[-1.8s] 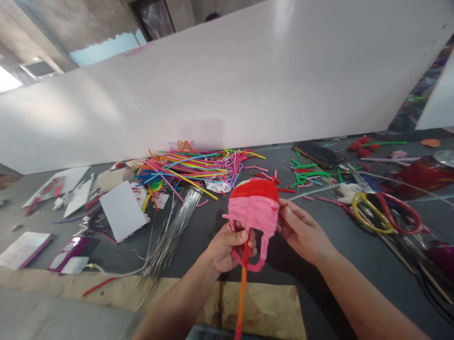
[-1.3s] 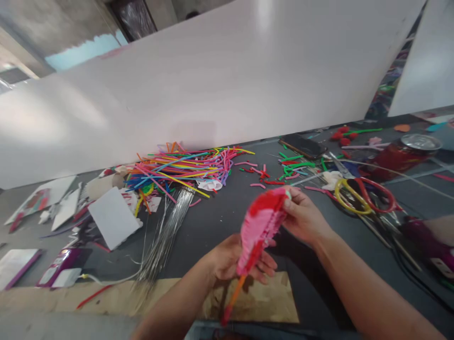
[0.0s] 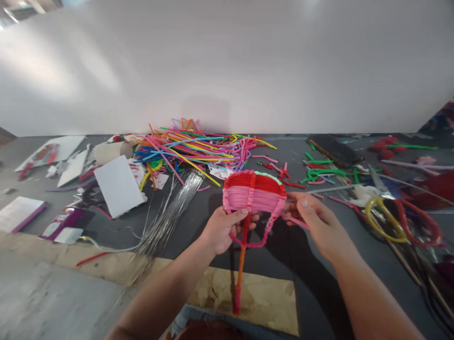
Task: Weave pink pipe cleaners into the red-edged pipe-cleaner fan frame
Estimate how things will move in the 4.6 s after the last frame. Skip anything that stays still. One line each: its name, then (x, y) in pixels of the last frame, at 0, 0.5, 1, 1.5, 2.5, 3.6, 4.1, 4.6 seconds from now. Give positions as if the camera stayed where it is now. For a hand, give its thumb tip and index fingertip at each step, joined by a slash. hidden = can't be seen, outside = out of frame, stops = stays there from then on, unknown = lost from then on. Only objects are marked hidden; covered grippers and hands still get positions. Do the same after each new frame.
right hand: (298, 200)/(286, 196) (284, 214)/(284, 201) (287, 206)/(284, 206) (286, 206)/(284, 201) (277, 209)/(283, 202) (278, 209)/(272, 200) (273, 213)/(268, 208) (270, 212)/(267, 213)

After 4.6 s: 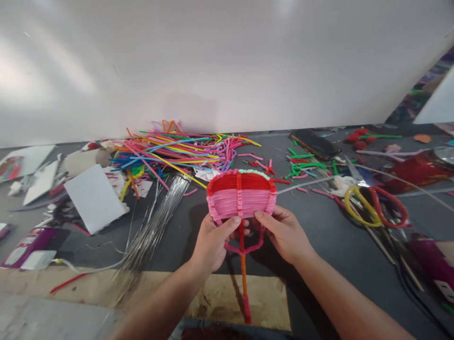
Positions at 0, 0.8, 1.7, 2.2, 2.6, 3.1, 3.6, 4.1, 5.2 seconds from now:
left hand: (241, 217)/(239, 212) (242, 217)/(243, 210) (242, 218)/(241, 210) (239, 216)/(237, 209) (237, 216)/(235, 207) (235, 214)/(232, 204) (237, 216)/(236, 207) (235, 214)/(233, 205) (233, 212)/(230, 210)
right hand: (256, 213)/(253, 214) (251, 216)/(252, 216) (252, 215)/(249, 215) (262, 209)/(256, 216) (257, 211)/(256, 213) (264, 205)/(261, 212) (260, 209)/(259, 215) (265, 206)/(259, 209) (272, 199)/(264, 211)

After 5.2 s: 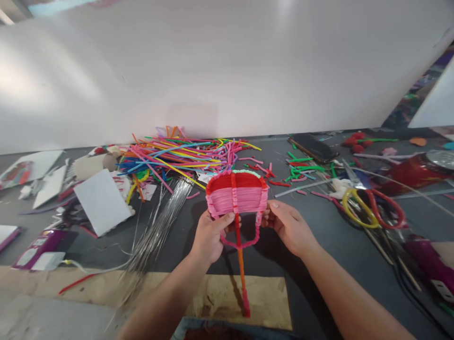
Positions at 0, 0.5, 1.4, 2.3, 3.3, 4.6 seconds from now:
pink and red pipe-cleaner fan: (237, 202) (231, 199) (244, 197) (258, 199) (248, 195) (260, 189)
left hand: (235, 213)/(232, 212) (230, 209)/(225, 207) (241, 207)/(235, 203) (252, 207)/(245, 208) (245, 204)/(238, 201) (257, 231)/(254, 197)
right hand: (272, 201)/(264, 213) (269, 202)/(265, 197) (268, 204)/(262, 211) (274, 206)/(266, 195) (267, 203)/(267, 213) (270, 205)/(266, 197)

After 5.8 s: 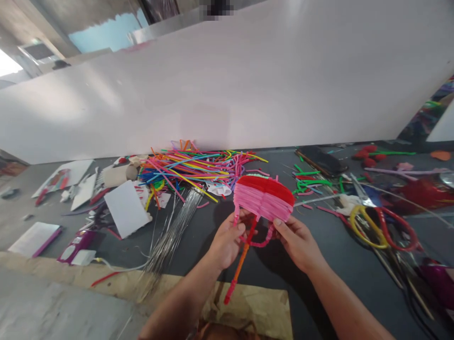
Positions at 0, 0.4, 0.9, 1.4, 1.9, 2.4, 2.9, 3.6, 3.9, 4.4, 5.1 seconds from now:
pink and red pipe-cleaner fan: (260, 208) (254, 213) (250, 212) (248, 212) (250, 213) (253, 212) (252, 213) (253, 213) (253, 212) (256, 213) (261, 211)
left hand: (247, 224)/(250, 213) (248, 219)/(247, 217) (247, 218)/(243, 217) (248, 220)/(247, 216) (251, 225)/(246, 218) (253, 225)/(246, 218) (255, 227)/(247, 218) (256, 229)/(247, 218) (256, 227)/(247, 217) (240, 213)/(244, 219) (242, 219)/(245, 221)
right hand: (275, 221)/(270, 222) (268, 225)/(267, 231) (270, 223)/(270, 215) (257, 231)/(256, 226) (258, 233)/(253, 227) (261, 227)/(257, 224) (260, 228)/(257, 224) (261, 227)/(259, 224) (262, 228)/(257, 225) (263, 225)/(261, 222) (265, 224)/(259, 219)

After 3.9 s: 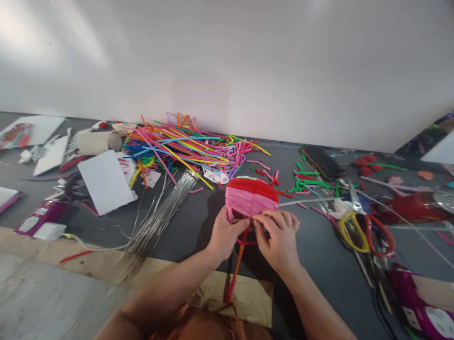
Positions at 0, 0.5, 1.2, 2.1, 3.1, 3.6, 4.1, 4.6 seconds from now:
pink and red pipe-cleaner fan: (251, 205) (254, 206) (262, 205) (267, 208) (265, 209) (262, 209) (262, 209) (256, 208)
left hand: (254, 220)/(244, 210) (239, 205)/(240, 211) (241, 211)/(242, 213) (242, 209)/(243, 217) (245, 212)/(246, 218) (253, 219)/(250, 221) (254, 219)/(252, 214) (253, 215)/(251, 207)
right hand: (258, 222)/(254, 218) (259, 219)/(258, 216) (265, 220)/(257, 213) (263, 218)/(262, 217) (264, 219)/(263, 220) (260, 219)/(256, 216) (259, 219)/(255, 213) (259, 222)/(259, 226)

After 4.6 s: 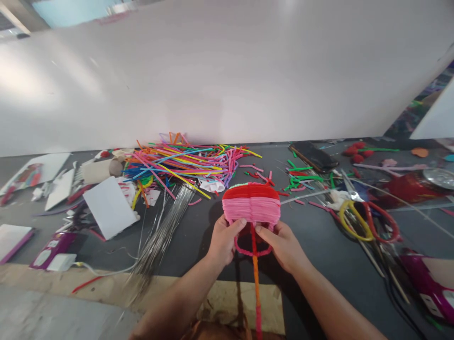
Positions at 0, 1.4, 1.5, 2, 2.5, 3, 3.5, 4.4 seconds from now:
pink and red pipe-cleaner fan: (251, 212) (243, 209) (243, 209) (245, 208) (247, 209) (247, 210) (246, 210) (174, 203)
left hand: (247, 219)/(246, 212) (246, 217)/(246, 213) (247, 217)/(246, 213) (248, 220)/(248, 213) (254, 226)/(252, 215) (255, 229)/(252, 217) (253, 225)/(251, 216) (181, 213)/(181, 214)
right hand: (256, 225)/(257, 229) (257, 228)/(249, 224) (256, 227)/(249, 224) (254, 230)/(249, 224) (258, 227)/(255, 221) (259, 226)/(254, 221) (259, 227)/(254, 222) (277, 210)/(273, 203)

